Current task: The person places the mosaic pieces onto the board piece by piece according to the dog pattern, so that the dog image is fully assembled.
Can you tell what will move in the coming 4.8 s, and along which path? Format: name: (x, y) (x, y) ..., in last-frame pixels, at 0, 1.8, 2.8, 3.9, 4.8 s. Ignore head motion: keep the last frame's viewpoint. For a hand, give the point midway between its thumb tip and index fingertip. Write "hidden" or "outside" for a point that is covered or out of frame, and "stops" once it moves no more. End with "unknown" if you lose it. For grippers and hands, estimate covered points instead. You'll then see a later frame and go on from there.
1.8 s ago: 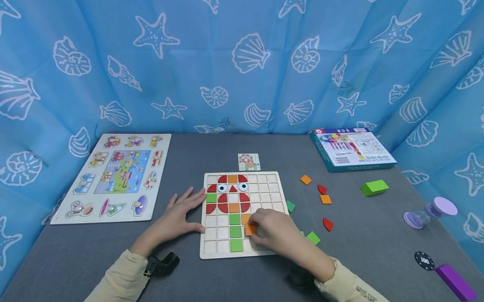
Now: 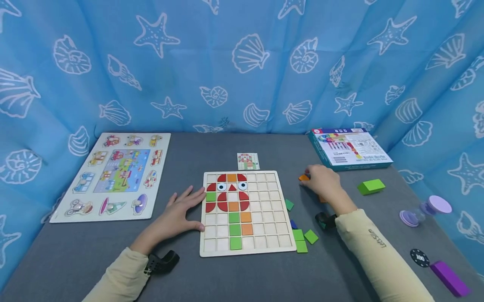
orange square tile: (303, 178) (257, 216) stops
orange square tile: (324, 197) (324, 197) (325, 197) (262, 227) (259, 228)
right hand: (307, 179) (258, 218) (328, 201) (266, 229) (282, 214)

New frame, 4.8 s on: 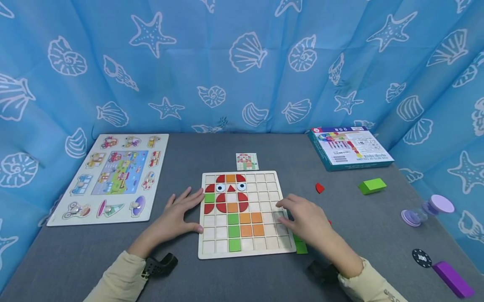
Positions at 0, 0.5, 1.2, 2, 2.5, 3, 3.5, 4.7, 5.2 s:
dark green quarter-circle tile: (289, 204) (289, 203) (295, 202) (271, 216) (267, 216) stops
light green square tile: (311, 237) (311, 237) (311, 237) (311, 237) (311, 237) (311, 237) (311, 236) (271, 228) (270, 228)
right hand: (281, 215) (293, 206) (296, 206) (272, 218) (268, 219) (292, 213) (313, 239) (275, 230) (295, 236)

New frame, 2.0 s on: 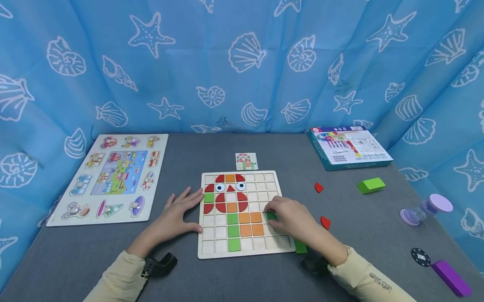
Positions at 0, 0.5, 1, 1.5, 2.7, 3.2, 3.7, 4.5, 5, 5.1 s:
light green square tile: (311, 237) (311, 237) (311, 237) (310, 236) (270, 228) stops
light green square tile: (297, 235) (297, 235) (297, 235) (297, 235) (297, 235) (297, 235) (297, 235) (290, 236) (274, 240) (274, 241)
right hand: (272, 218) (267, 219) (292, 213) (312, 239) (274, 230) (294, 235) (303, 237) (297, 239) (281, 242) (281, 243)

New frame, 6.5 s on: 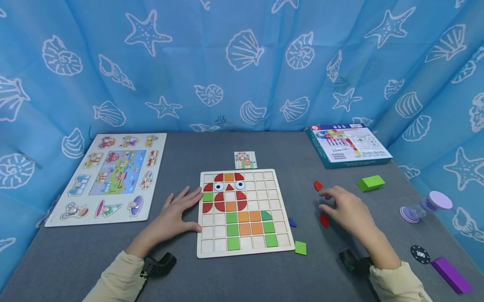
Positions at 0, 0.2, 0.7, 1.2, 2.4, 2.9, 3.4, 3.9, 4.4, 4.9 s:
red quarter-circle tile: (318, 185) (318, 185) (317, 185) (313, 190) (279, 212) (272, 207) (257, 188) (249, 184) stops
right hand: (324, 202) (328, 194) (321, 188) (314, 190) (278, 215) (271, 210) (255, 190) (249, 186) (252, 183) (300, 237)

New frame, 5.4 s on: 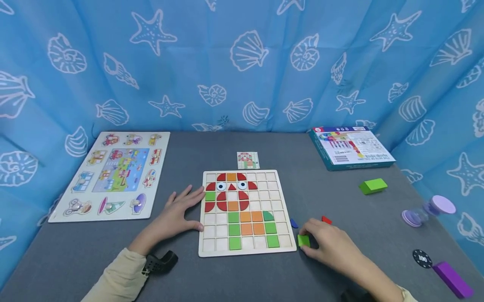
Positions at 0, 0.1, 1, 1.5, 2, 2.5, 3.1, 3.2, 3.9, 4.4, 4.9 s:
light green square tile: (303, 241) (297, 227) (254, 195) stops
red quarter-circle tile: (327, 220) (327, 220) (327, 220) (327, 220) (327, 220) (326, 222) (290, 207) (276, 206) (254, 204) stops
right hand: (303, 243) (296, 230) (255, 197) (258, 193) (305, 202) (328, 224) (293, 210) (281, 208) (257, 205) (261, 206) unknown

